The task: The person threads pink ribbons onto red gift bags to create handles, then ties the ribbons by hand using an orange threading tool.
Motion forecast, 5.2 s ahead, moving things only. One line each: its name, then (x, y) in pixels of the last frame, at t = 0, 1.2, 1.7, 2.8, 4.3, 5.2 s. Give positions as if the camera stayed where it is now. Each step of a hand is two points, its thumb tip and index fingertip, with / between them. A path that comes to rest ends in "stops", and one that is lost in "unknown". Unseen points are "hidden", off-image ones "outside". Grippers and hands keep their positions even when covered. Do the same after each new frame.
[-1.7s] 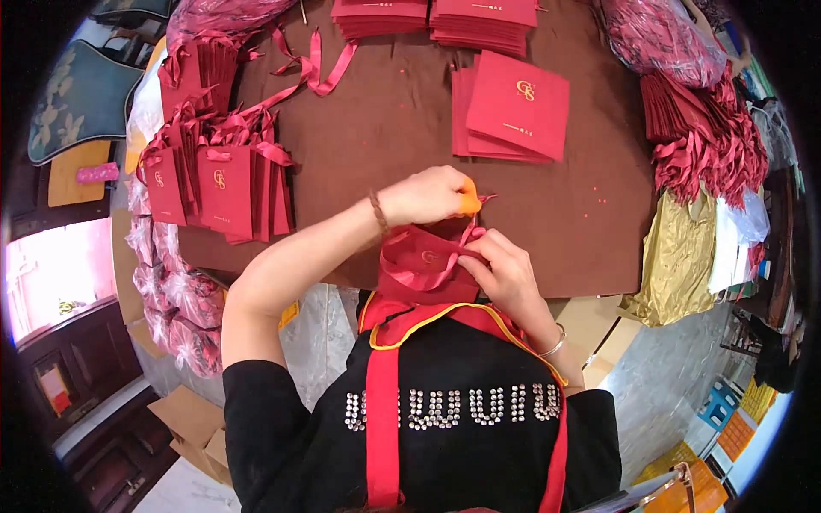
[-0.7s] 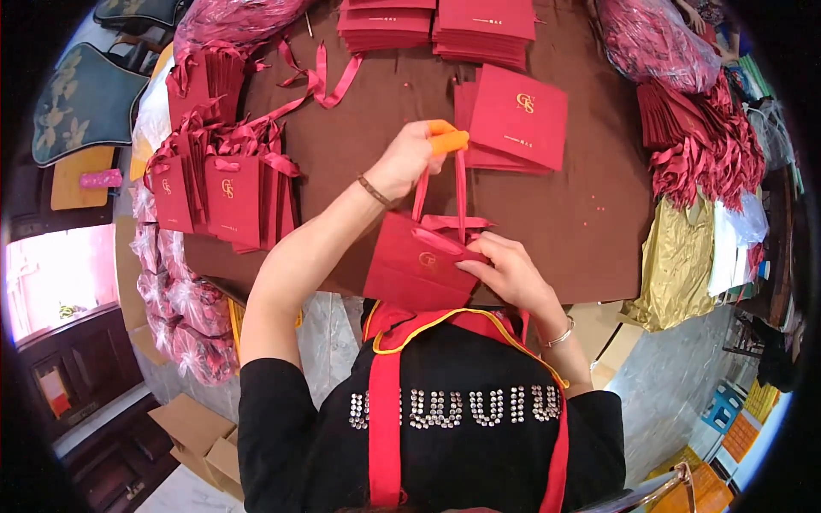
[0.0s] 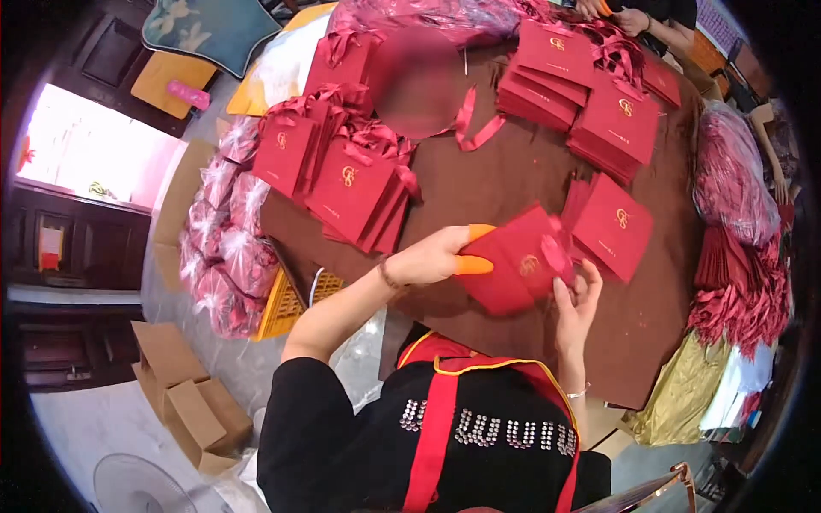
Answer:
red gift bag with gold logo: (516, 263) (344, 175) (352, 178) stops
red gift bag with gold logo: (613, 226) (613, 226) (613, 226) (597, 214) (570, 294) (542, 309)
pink satin ribbon: (555, 250) (351, 138) stops
pink satin ribbon: (472, 142) (472, 142) (462, 131) (605, 250) (605, 250) (575, 177)
pink satin ribbon: hidden hidden (421, 130) (484, 188) stops
left hand: (488, 271)/(507, 244) (380, 200)/(366, 170) (461, 150)/(460, 137) (557, 219)/(555, 187) (513, 262)/(517, 240) (499, 232)/(502, 213)
right hand: (557, 283)/(581, 259) (499, 291)/(498, 273) (493, 301)/(493, 284) (599, 233)/(610, 227) (560, 290)/(594, 265) (541, 296)/(556, 283)

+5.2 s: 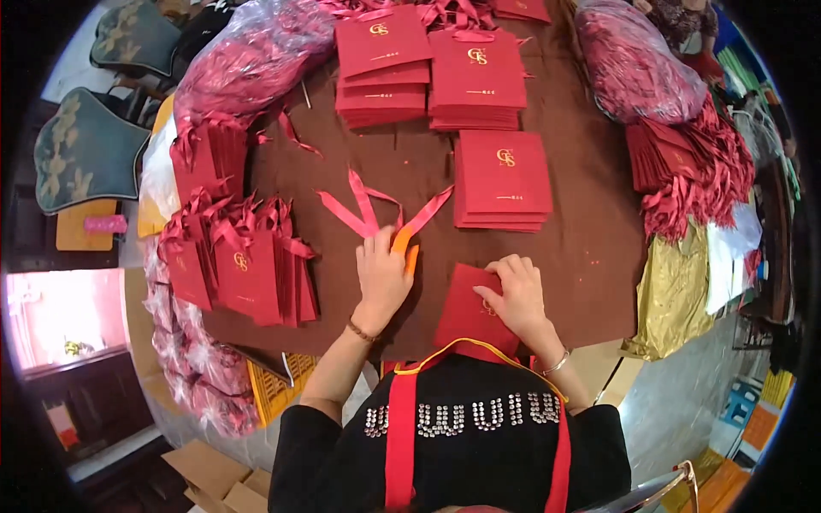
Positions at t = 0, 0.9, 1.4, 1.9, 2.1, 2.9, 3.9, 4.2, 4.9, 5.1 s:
red gift bag with gold logo: (480, 310) (482, 314) (482, 318) (483, 325) (481, 326) (478, 340) (480, 321) (467, 331) (472, 321) (473, 318)
pink satin ribbon: (398, 233) (406, 262) (401, 281) (407, 291) (402, 293) (484, 314) (507, 335) (491, 319) (414, 284) (414, 280)
left hand: (411, 248)/(405, 229) (426, 226)/(422, 224) (448, 295)/(447, 285) (456, 298)/(458, 290) (452, 306)/(449, 303) (458, 303)/(449, 289) (432, 292)/(445, 292) (438, 290)/(445, 291) (387, 260)/(398, 240) (375, 265)/(383, 252)
right hand: (480, 290)/(489, 271) (500, 266)/(494, 261) (488, 280)/(485, 275) (489, 289)/(483, 281) (488, 292)/(483, 281) (467, 303)/(457, 294) (438, 313)/(450, 301) (433, 314)/(443, 301) (491, 293)/(498, 270) (504, 305)/(510, 284)

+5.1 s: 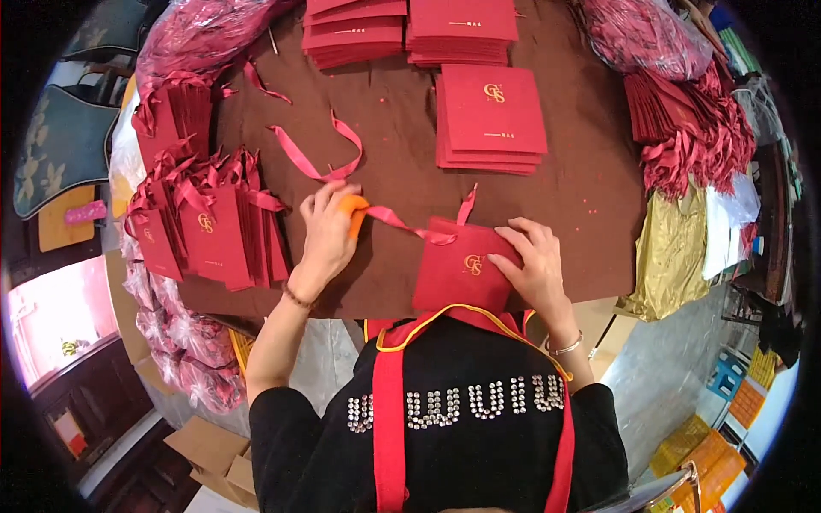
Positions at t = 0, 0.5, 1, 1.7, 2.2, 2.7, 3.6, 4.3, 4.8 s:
red gift bag with gold logo: (464, 269) (470, 272) (448, 263) (442, 265) (439, 268) (439, 268) (440, 269) (441, 284) (437, 286)
pink satin ribbon: (391, 219) (395, 243) (397, 227) (409, 239) (401, 245) (401, 245) (404, 243) (382, 244) (431, 286)
left hand: (355, 215)/(362, 200) (315, 277)/(329, 237) (386, 263)/(395, 242) (444, 258)/(448, 243) (453, 252)/(456, 244) (455, 252)/(459, 242) (460, 258)/(457, 236) (459, 261)/(454, 238) (442, 246)/(446, 241)
right hand: (498, 255)/(504, 232) (513, 264)/(522, 247) (489, 251)/(491, 240) (479, 255)/(481, 247) (476, 256)/(478, 246) (478, 257)/(481, 246) (477, 259)/(479, 248) (481, 265)/(478, 253) (468, 273)/(477, 260)

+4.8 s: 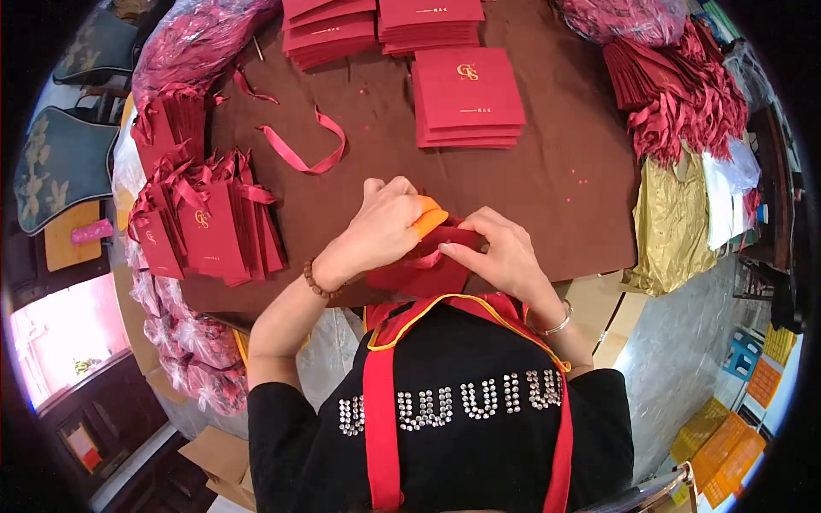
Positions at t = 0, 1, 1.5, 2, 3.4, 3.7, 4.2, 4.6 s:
red gift bag with gold logo: (423, 260) (415, 254) (407, 254) (410, 263) (408, 253) (394, 236) (455, 210) (447, 214)
pink satin ribbon: (417, 260) (410, 262) (406, 261) (407, 272) (409, 194) (427, 175) (438, 147) (421, 144)
pink satin ribbon: (312, 169) (312, 169) (312, 169) (312, 169) (312, 169) (312, 169) (312, 169) (332, 169)
left hand: (424, 219)/(429, 215) (446, 225)/(445, 219) (441, 215)/(441, 213) (449, 219)/(443, 217) (419, 110)/(426, 93) (411, 208)/(430, 179) (375, 154)/(364, 153) (328, 125)/(319, 125)
right hand: (453, 245)/(462, 231) (451, 244)/(460, 228) (449, 232)/(450, 220) (454, 239)/(458, 234) (444, 241)/(446, 236) (448, 223)/(447, 203) (528, 191)/(530, 180) (450, 181)/(448, 167)

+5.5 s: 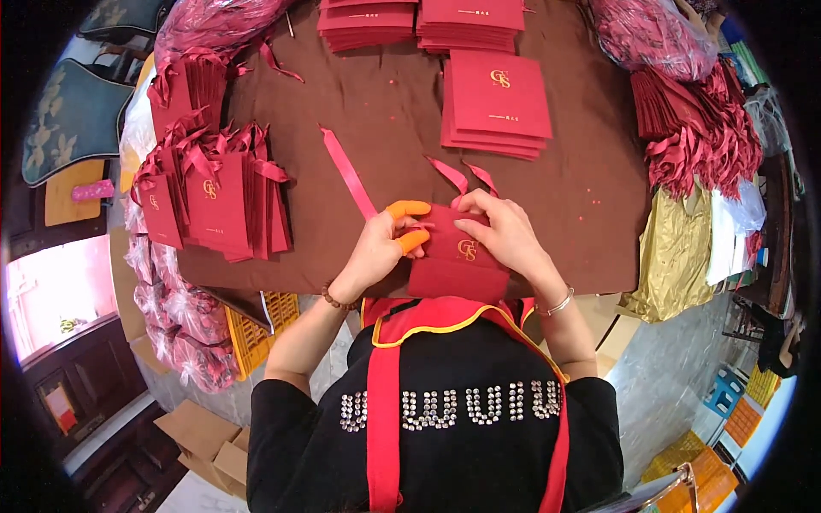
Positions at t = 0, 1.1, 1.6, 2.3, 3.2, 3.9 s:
pink satin ribbon: (462, 177) (476, 182) (477, 183) (481, 192) (495, 201) (483, 196)
pink satin ribbon: (359, 195) (369, 192) (372, 193) (384, 213) (409, 235) (378, 211)
left hand: (422, 234)/(427, 213) (440, 233)/(440, 225) (441, 236)/(437, 233) (446, 212)/(450, 211) (469, 176)/(466, 172) (334, 219)/(341, 205)
right hand: (462, 223)/(464, 209) (470, 223)/(466, 210) (469, 226)/(466, 212) (465, 242)/(469, 229) (463, 244)/(464, 227) (503, 243)/(510, 224)

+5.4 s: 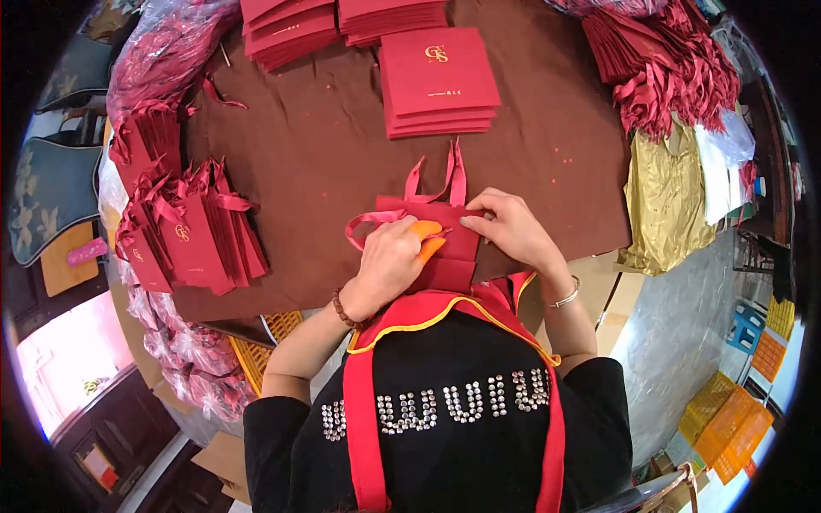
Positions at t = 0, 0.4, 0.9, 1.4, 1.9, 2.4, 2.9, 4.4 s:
red gift bag with gold logo: (430, 246) (427, 249) (423, 249) (427, 259) (419, 263) (419, 260) (417, 260) (357, 203)
pink satin ribbon: (439, 186) (433, 188) (434, 191) (440, 192) (446, 194) (460, 195) (459, 192) (402, 129)
pink satin ribbon: (357, 228) (350, 230) (354, 236) (353, 239) (398, 242) (388, 250) (409, 242) (388, 158)
left hand: (436, 242)/(434, 228) (437, 234)/(430, 226) (445, 239)/(442, 232) (433, 245)/(439, 232) (433, 221)/(440, 216) (441, 224)/(441, 220) (441, 203)/(439, 205) (327, 222)/(331, 177)
right hand: (467, 223)/(469, 214) (462, 224)/(462, 213) (463, 232)/(462, 221) (456, 249)/(463, 224) (456, 243)/(462, 230) (452, 242)/(457, 231) (453, 235)/(459, 227) (448, 208)/(462, 159)

